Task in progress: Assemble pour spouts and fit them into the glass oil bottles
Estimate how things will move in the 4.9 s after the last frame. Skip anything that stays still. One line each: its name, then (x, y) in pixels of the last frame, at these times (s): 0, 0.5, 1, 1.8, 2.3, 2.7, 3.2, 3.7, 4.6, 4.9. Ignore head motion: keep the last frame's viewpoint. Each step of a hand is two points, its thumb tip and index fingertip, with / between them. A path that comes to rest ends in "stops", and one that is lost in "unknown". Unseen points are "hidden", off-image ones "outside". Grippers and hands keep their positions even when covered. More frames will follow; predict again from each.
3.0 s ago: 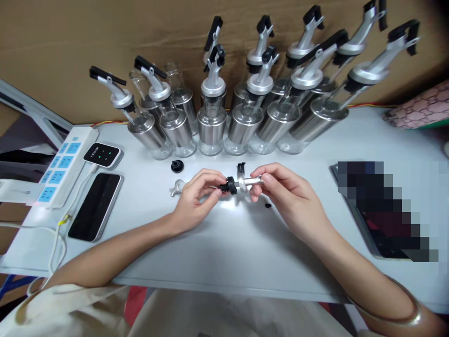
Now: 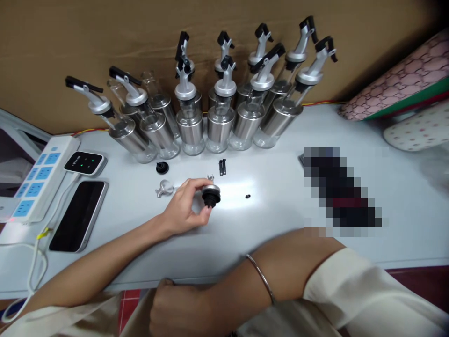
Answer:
silver pour spout body: (211, 189) (262, 260) (223, 203) (217, 174) (217, 173) (217, 174) (215, 174) (216, 178) (215, 180) (215, 181)
black ribbed stopper: (211, 198) (257, 276) (219, 210) (216, 179) (219, 179) (219, 180) (220, 180) (219, 184) (216, 190) (217, 189)
left hand: (210, 207)/(211, 185) (254, 300)/(270, 259) (212, 210)/(222, 202) (219, 178)/(215, 173) (216, 179)/(214, 176) (216, 181)/(213, 174) (218, 185)/(214, 175) (212, 179)/(212, 179) (218, 198)/(215, 181) (217, 198)/(213, 182)

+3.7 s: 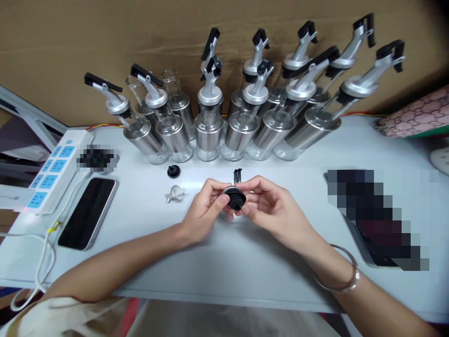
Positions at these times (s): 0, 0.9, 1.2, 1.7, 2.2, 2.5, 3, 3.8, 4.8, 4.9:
black ribbed stopper: (236, 200) (233, 207) (233, 205) (232, 206) (232, 209) (235, 208) (235, 212) hidden (226, 205) (226, 204)
black spout lever: (240, 175) (240, 175) (240, 175) (240, 175) (240, 175) (240, 175) (240, 175) (251, 181) (242, 180) (241, 182)
left hand: (229, 195)/(227, 192) (234, 217)/(232, 197) (232, 215)/(229, 196) (228, 215)/(227, 201) (228, 217)/(230, 205) (234, 213)/(236, 198) (239, 217)/(241, 202) (230, 201)/(219, 179) (232, 210)/(224, 182) (233, 209)/(223, 181)
right hand: (235, 210)/(237, 193) (240, 215)/(237, 196) (239, 213)/(234, 195) (238, 212)/(232, 199) (240, 214)/(234, 202) (241, 207)/(238, 196) (242, 199)/(233, 201) (257, 186)/(257, 185) (248, 186)/(255, 192) (243, 189)/(249, 193)

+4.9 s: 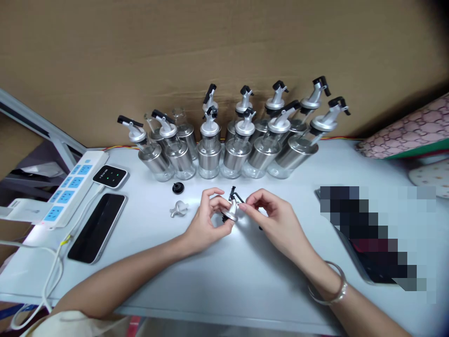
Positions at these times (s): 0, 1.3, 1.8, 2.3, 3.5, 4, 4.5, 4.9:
silver pour spout body: (231, 212) (220, 211) (217, 212) (216, 212) (227, 210) (230, 210) stops
black ribbed stopper: (226, 218) (215, 219) (211, 218) (209, 219) hidden (224, 217) stops
black spout lever: (239, 198) (229, 205) (228, 205) (224, 208) (243, 196) (242, 195) (239, 201) (238, 204)
left hand: (232, 224)/(223, 197) (225, 216)/(227, 196) (220, 213)/(226, 197) (223, 216)/(225, 198) (227, 217)/(224, 202) (231, 218)/(226, 201) (232, 222)/(229, 199) (229, 222)/(235, 192)
right hand: (241, 205)/(246, 209) (233, 214)/(226, 217) (232, 216)/(220, 219) (229, 224)/(222, 234) (248, 202)/(240, 200) (247, 202)/(246, 208) (244, 207)/(242, 213) (244, 211)/(240, 217)

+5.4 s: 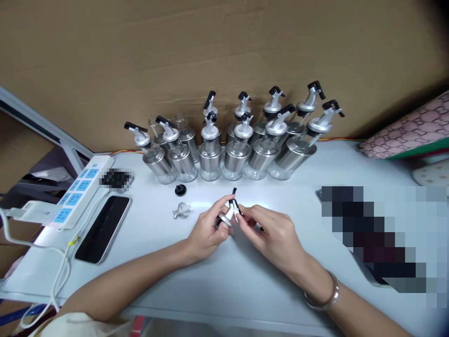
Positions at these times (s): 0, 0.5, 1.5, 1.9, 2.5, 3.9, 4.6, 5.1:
silver pour spout body: (227, 216) (228, 221) (226, 226) (223, 221) (233, 222) hidden hidden hidden
black ribbed stopper: (220, 222) (221, 228) (219, 235) (221, 232) hidden hidden hidden hidden
black spout lever: (236, 207) (234, 209) (230, 213) (227, 205) (246, 221) hidden hidden hidden
glass oil bottle with steel sleeve: (187, 141) (187, 141) (187, 141) (187, 141) (187, 141) (187, 136) (233, 221) (230, 216)
left hand: (231, 222)/(234, 198) (229, 231)/(235, 204) (226, 234)/(232, 208) (235, 232)/(225, 196) (236, 230)/(230, 211) (235, 229)/(241, 217) (205, 186)/(237, 209) (216, 222)/(248, 223)
right hand: (241, 216)/(237, 221) (241, 217)/(236, 224) (238, 225)/(229, 227) (233, 237)/(218, 212) (235, 219)/(228, 219) (184, 121)/(176, 113) unknown

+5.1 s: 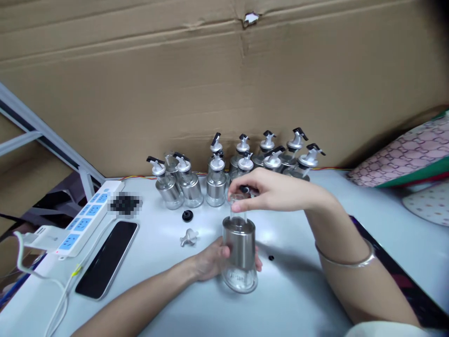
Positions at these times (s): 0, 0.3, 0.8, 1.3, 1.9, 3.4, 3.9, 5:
silver pour spout body: hidden hidden (238, 183) (236, 185) (230, 195) (191, 147) stops
black ribbed stopper: hidden hidden (237, 196) (235, 196) (230, 206) hidden hidden hidden
glass oil bottle with steel sleeve: (239, 243) (237, 247) (236, 246) (232, 240) (230, 248) hidden hidden (197, 169)
left hand: (228, 248)/(257, 251) (238, 267)/(255, 254) (244, 267)/(252, 256) (245, 257)/(245, 254) (241, 261)/(245, 258) (269, 302)/(268, 274) (269, 300)/(267, 275) (267, 297)/(268, 273)
right hand: (230, 204)/(234, 204) (236, 160)/(253, 180) (226, 157)/(226, 166) (230, 160)/(238, 181) (221, 174)/(230, 194) (179, 174)/(179, 164) (182, 174)/(181, 160) (151, 218)/(152, 217)

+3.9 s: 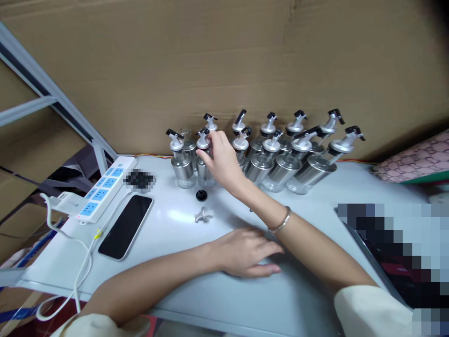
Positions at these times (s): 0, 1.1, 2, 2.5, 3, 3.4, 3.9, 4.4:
silver pour spout body: (203, 215) (203, 215) (209, 210) (251, 204) (250, 201) (247, 199) (248, 200) (253, 205)
small black cap: (283, 239) (283, 239) (283, 239) (283, 239) (283, 239) (283, 239) (283, 239) (276, 216)
left hand: (282, 275)/(279, 254) (279, 272)/(279, 253) (267, 239)/(263, 246) (258, 216)/(259, 229) (254, 209)/(255, 223) (252, 208)/(253, 222) (253, 209)/(253, 224) (256, 215)/(254, 230)
right hand: (201, 151)/(201, 136) (169, 192)/(167, 193) (211, 218)/(205, 211) (260, 207)/(255, 205) (286, 234)/(281, 229) (287, 236)/(278, 235) (286, 239)/(278, 235) (275, 219)/(273, 220)

